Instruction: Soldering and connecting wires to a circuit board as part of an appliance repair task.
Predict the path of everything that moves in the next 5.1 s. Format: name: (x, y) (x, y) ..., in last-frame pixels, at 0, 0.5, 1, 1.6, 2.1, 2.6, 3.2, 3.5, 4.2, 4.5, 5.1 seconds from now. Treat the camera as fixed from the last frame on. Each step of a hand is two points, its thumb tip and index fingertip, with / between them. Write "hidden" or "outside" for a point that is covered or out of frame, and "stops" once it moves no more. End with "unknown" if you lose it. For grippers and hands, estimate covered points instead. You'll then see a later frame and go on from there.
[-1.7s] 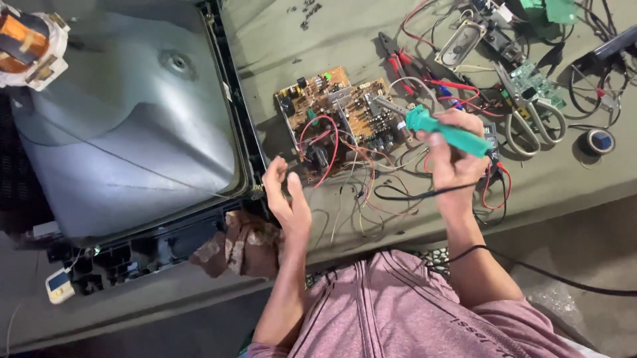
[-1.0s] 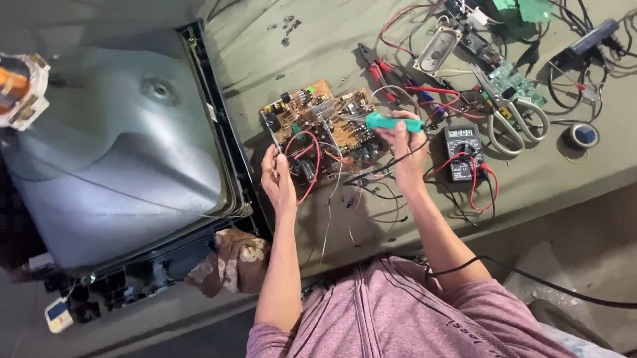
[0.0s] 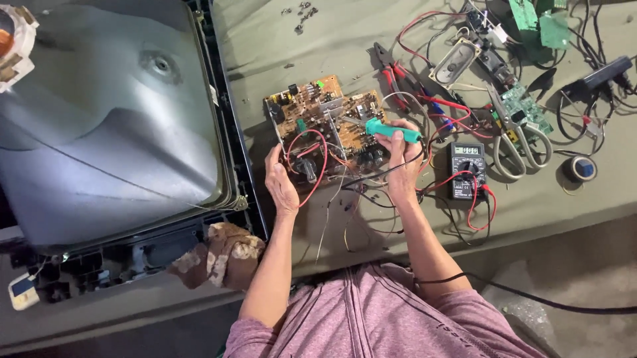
green-handled soldering iron: (382, 128) (382, 128) (387, 130) (396, 111) (391, 111) (396, 114) (392, 116) (391, 111) (397, 107) (395, 110) (400, 120)
right hand: (400, 129)/(393, 122) (402, 129)/(397, 120) (406, 128)/(400, 122) (421, 103)/(411, 102) (413, 108)/(406, 105) (418, 113)/(410, 107) (410, 117)/(402, 112) (412, 111)/(404, 107) (415, 105)/(406, 101) (414, 108)/(405, 104) (424, 121)/(414, 114)

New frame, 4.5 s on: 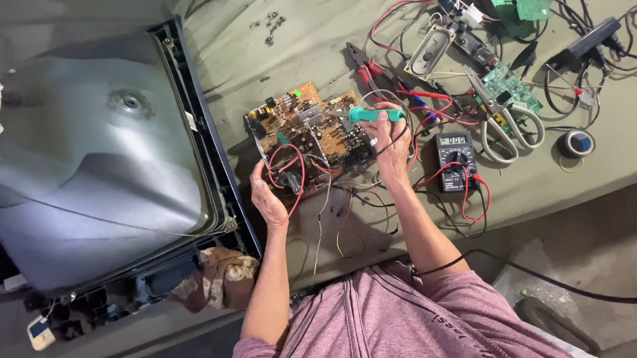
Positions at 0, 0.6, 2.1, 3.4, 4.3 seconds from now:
green-handled soldering iron: (366, 114) (371, 125) (364, 128) (366, 148) (372, 147)
right hand: (384, 111)/(376, 106) (394, 123)/(385, 116) (386, 124)/(377, 119) (385, 151)/(375, 144) (388, 152)/(380, 145)

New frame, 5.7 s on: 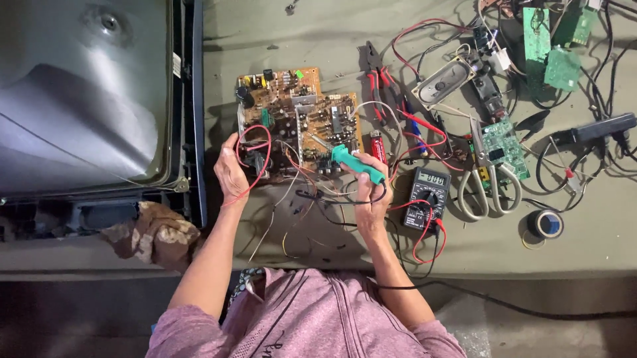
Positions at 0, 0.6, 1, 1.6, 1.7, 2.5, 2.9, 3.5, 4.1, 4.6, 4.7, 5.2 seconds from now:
green-handled soldering iron: (348, 159) (349, 155) (356, 149) (351, 144) (350, 142) (354, 147) (348, 148) (344, 152) (355, 148) (349, 128) (350, 127) (343, 139)
left hand: (225, 149)/(237, 135) (220, 150)/(233, 133) (222, 148)/(237, 132) (223, 148)/(239, 133) (223, 148)/(239, 134) (220, 148)/(237, 133) (218, 148)/(234, 133) (217, 149)/(230, 133) (223, 147)/(226, 129) (222, 147)/(225, 128) (221, 148)/(226, 129) (222, 149)/(233, 133)
right hand: (366, 172)/(360, 158) (378, 165)/(369, 153) (386, 154)/(377, 147) (380, 146)/(372, 140) (379, 145)/(371, 139) (386, 148)/(376, 142) (377, 149)/(369, 144) (378, 157)/(369, 150) (387, 152)/(382, 146) (384, 132)/(378, 128) (385, 133)/(377, 127) (374, 146)/(372, 141)

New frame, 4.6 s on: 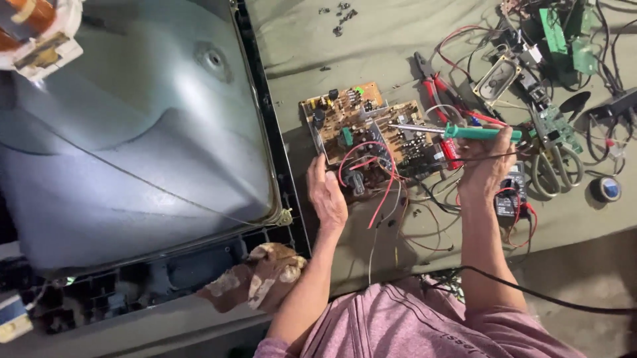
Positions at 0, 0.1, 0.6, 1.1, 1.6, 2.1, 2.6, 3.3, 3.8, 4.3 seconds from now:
green-handled soldering iron: (458, 132) (459, 131) (462, 143) (463, 153) (450, 145) (454, 147) (457, 147) stops
left hand: (328, 173)/(322, 153) (327, 173)/(323, 154) (329, 175)/(328, 158) (331, 176)/(332, 158) stops
right hand: (509, 129)/(490, 127) (509, 130)/(489, 127) (502, 144)/(491, 140) (490, 158)/(477, 150) (478, 148)/(465, 143) (481, 152)/(467, 146) (488, 150)/(472, 145) (483, 146)/(468, 142) (494, 147)/(477, 141) (488, 149)/(474, 142)

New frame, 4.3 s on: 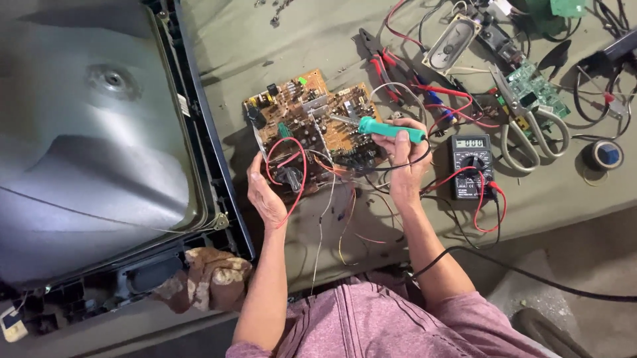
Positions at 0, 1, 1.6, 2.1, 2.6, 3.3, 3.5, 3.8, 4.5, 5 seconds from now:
green-handled soldering iron: (377, 127) (381, 131) (385, 132) (388, 142) (381, 141) (388, 139) stops
right hand: (407, 130)/(397, 124) (413, 133)/(400, 127) (418, 131)/(405, 127) (422, 139)/(409, 133) (411, 141)/(398, 136) (419, 136)/(405, 132) (422, 135)/(408, 132) (419, 133)/(405, 132) (418, 135)/(405, 133) (425, 135)/(411, 133)

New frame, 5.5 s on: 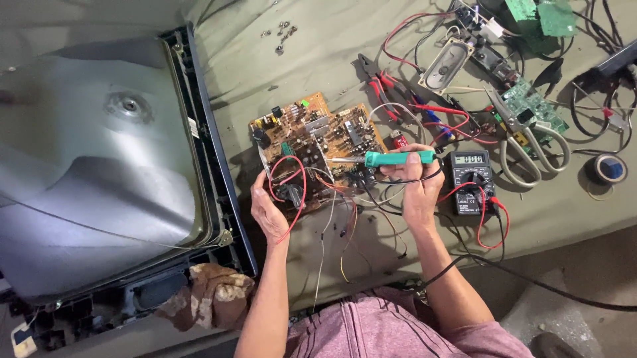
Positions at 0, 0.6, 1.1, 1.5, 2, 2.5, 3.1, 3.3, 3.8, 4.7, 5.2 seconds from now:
green-handled soldering iron: (382, 159) (393, 160) (389, 155) (390, 167) (358, 181) (352, 176) (353, 176) (354, 175) (352, 172) (358, 179) (353, 183)
right hand: (418, 153)/(403, 151) (432, 156)/(420, 152) (428, 149)/(416, 142) (415, 177)/(413, 166) (362, 199)/(366, 182) (356, 195)/(360, 178) (359, 194)/(361, 177) (361, 194)/(363, 177) (360, 190)/(360, 175) (369, 190)/(367, 177) (364, 194)/(362, 181)

